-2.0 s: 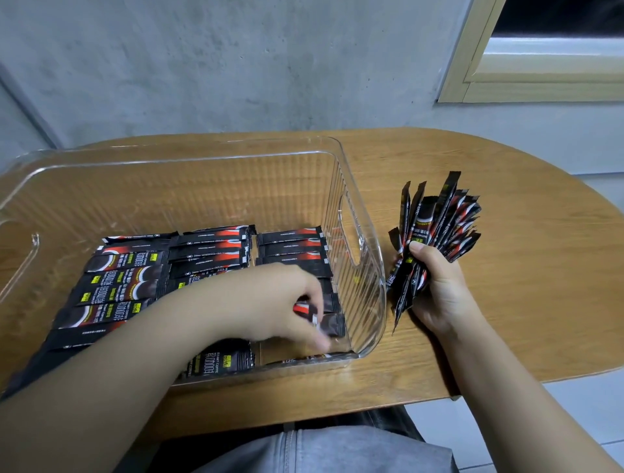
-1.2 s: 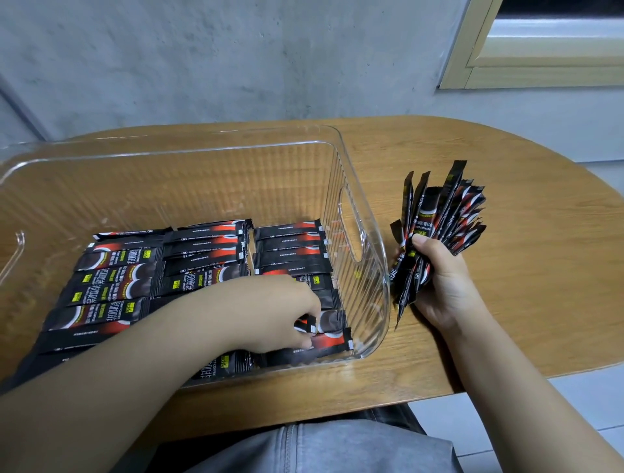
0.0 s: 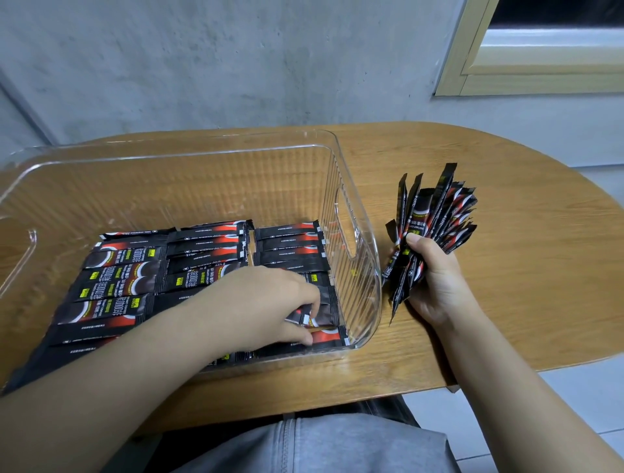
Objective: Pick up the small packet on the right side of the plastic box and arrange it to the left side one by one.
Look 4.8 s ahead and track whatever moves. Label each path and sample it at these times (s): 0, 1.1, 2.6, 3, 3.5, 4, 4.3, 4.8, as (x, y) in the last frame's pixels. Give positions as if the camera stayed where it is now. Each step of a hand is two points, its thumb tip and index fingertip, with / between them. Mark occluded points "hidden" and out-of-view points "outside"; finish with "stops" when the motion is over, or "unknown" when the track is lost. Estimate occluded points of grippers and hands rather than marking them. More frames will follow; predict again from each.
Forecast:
black and red coffee packet: (299, 316) (281, 262) (286, 221) (262, 208) (267, 213) (299, 215) (310, 229) (298, 228)
left hand: (324, 332)/(323, 310) (286, 278)/(294, 251) (292, 232)/(273, 217) (300, 211)/(287, 201) (298, 233)/(281, 217) (319, 215)/(313, 213) (326, 236)/(307, 225) (303, 246)/(300, 228)

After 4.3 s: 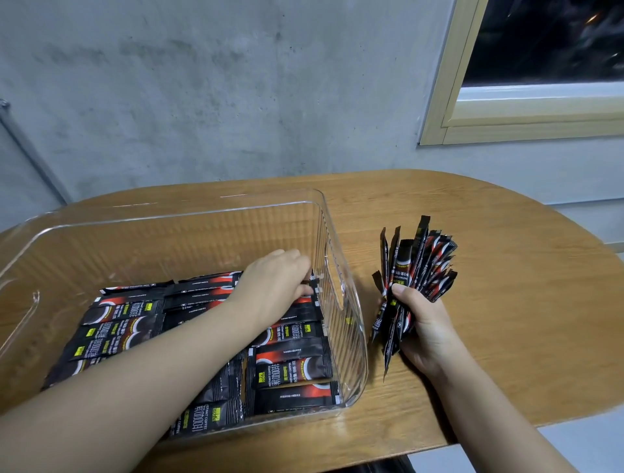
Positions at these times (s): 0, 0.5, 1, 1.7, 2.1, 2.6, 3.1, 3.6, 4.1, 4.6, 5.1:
bunch of black coffee packets: (411, 284) (412, 284) (410, 286) (432, 273) (428, 269) (421, 278) (416, 286) (412, 289) (410, 290) (442, 265) (475, 285)
black and red coffee packet: (302, 279) (292, 278) (284, 275) stops
black and red coffee packet: hidden hidden hidden (369, 259) (273, 224) (284, 294) (286, 297) (289, 315) (291, 315) hidden hidden
black and red coffee packet: hidden hidden hidden (375, 259) (277, 218) (282, 289) (285, 292) (288, 300) stops
left hand: (319, 285)/(299, 275) (296, 296)/(293, 277) (305, 282)/(305, 265) (359, 257)/(365, 239) (257, 221)/(255, 216) (271, 295)/(271, 287) (276, 278)/(277, 285) (294, 304)/(284, 282) (303, 314)/(295, 299) (370, 281)/(362, 286) (404, 344)/(386, 350)
right hand: (384, 288)/(384, 281) (384, 288)/(381, 280) (384, 290)/(381, 281) (397, 294)/(389, 276) (398, 281)/(401, 270) (388, 284)/(400, 280) (388, 292)/(395, 285) (385, 294)/(392, 283) (380, 296)/(387, 286) (404, 264)/(412, 259) (424, 273)/(442, 264)

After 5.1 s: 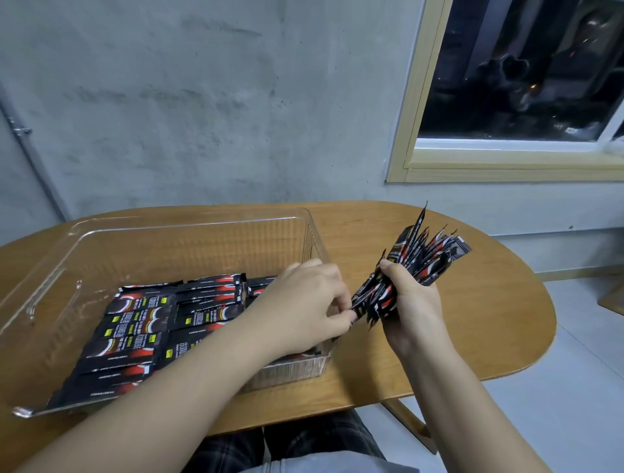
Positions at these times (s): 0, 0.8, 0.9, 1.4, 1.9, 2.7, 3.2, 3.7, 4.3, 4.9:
bunch of black coffee packets: (409, 271) (400, 287) (400, 287) (401, 286) (397, 291) (406, 297) (402, 297) (400, 298) (399, 300) (386, 313)
black and red coffee packet: (367, 296) (276, 317) (277, 315) (281, 313) stops
black and red coffee packet: hidden hidden hidden hidden (357, 303) (256, 292) (272, 318) (284, 327) stops
black and red coffee packet: hidden hidden hidden hidden hidden (386, 285) (382, 284) (382, 285) (377, 289) (352, 312)
left hand: (361, 304)/(350, 311) (277, 304)/(270, 308) (280, 306)/(272, 304) (290, 307)/(283, 307) (356, 329)/(348, 320) (237, 281)/(248, 284) (256, 303)/(268, 309) (283, 332)/(291, 321) (288, 315)/(296, 308) (348, 282)/(345, 278)
right hand: (377, 263)/(389, 258) (372, 280)/(378, 275) (371, 280)/(378, 275) (375, 282)/(376, 277) (366, 288)/(369, 284) (373, 292)/(385, 286) (370, 293)/(378, 287) (369, 296)/(376, 290) (365, 299)/(371, 296) (354, 325)/(351, 312)

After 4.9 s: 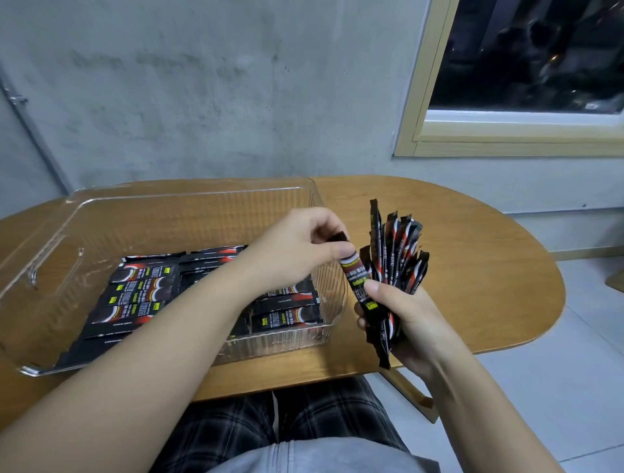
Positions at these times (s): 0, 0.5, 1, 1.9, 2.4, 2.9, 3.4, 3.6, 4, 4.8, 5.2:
black and red coffee packet: (357, 276) (280, 302) (286, 317) (294, 314) (294, 315) (294, 310) (294, 302) stops
black and red coffee packet: hidden (377, 275) (378, 274) (377, 273) (374, 274) (367, 284) (280, 260) (278, 305) (284, 324) (294, 326) (292, 328)
left hand: (353, 249)/(351, 244) (259, 291)/(264, 293) (286, 295)/(279, 290) (301, 305)/(319, 295) (299, 303)/(313, 296) (364, 275)/(371, 260) (257, 257)/(261, 252) (261, 295)/(262, 299) (274, 313)/(267, 323) (290, 325)/(303, 317) (298, 315)/(305, 308)
right hand: (359, 291)/(356, 280) (366, 280)/(368, 276) (369, 281)/(370, 277) (367, 280)/(369, 276) (361, 286)/(367, 278) (370, 300)/(355, 286) (374, 288)/(368, 288) (371, 287)/(367, 287) stops

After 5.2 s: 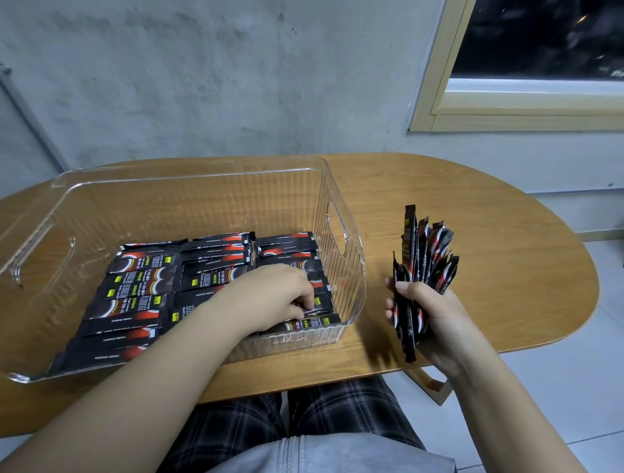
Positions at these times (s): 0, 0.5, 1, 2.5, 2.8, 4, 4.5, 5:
black and red coffee packet: hidden hidden (397, 303) (296, 318) (298, 318) (313, 304) (311, 317) (308, 313)
left hand: (309, 310)/(316, 302) (310, 303)/(317, 297) (382, 286)/(385, 273) (271, 311)/(281, 311) (282, 307)/(291, 310) (298, 299)/(296, 305) (299, 312)/(301, 309) (300, 328)/(299, 298)
right hand: (388, 286)/(387, 280) (390, 285)/(387, 280) (395, 308)/(377, 294) (388, 289)/(389, 272) (390, 286)/(388, 271) (386, 284)/(387, 270) (381, 284)/(387, 270) (388, 284)/(386, 270)

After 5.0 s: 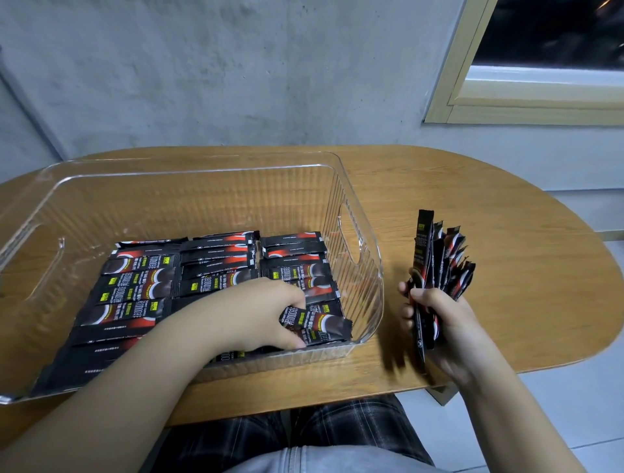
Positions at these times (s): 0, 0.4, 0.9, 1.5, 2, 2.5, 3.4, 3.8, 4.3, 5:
bunch of black coffee packets: (434, 287) (432, 282) (426, 267) (424, 267) (437, 271) (438, 279) (429, 271) (431, 272) (425, 290) (425, 277)
black and red coffee packet: (316, 323) (300, 287) (297, 230) (301, 236) (302, 234) hidden hidden hidden hidden hidden
black and red coffee packet: (423, 249) (420, 245) (414, 232) (411, 233) (413, 236) (382, 247) (297, 240) (301, 242) (300, 244) (298, 250)
black and red coffee packet: hidden hidden hidden hidden hidden hidden (406, 249) (407, 250) (397, 268) (355, 255)
left hand: (308, 342)/(307, 306) (306, 303)/(289, 291) (299, 233)/(278, 225) (305, 230)/(283, 220) (318, 214)/(299, 200) (363, 215)/(362, 221) (297, 249)/(287, 235) (301, 248)/(292, 234) (389, 252)/(392, 240) (314, 228)/(322, 231)
right hand: (406, 297)/(403, 280) (402, 289)/(403, 276) (397, 274)/(398, 264) (395, 276)/(394, 265) (412, 286)/(401, 277) (409, 310)/(399, 287) (403, 291)/(400, 278) (402, 291)/(401, 276) (393, 316)/(397, 291) (398, 283)/(397, 274)

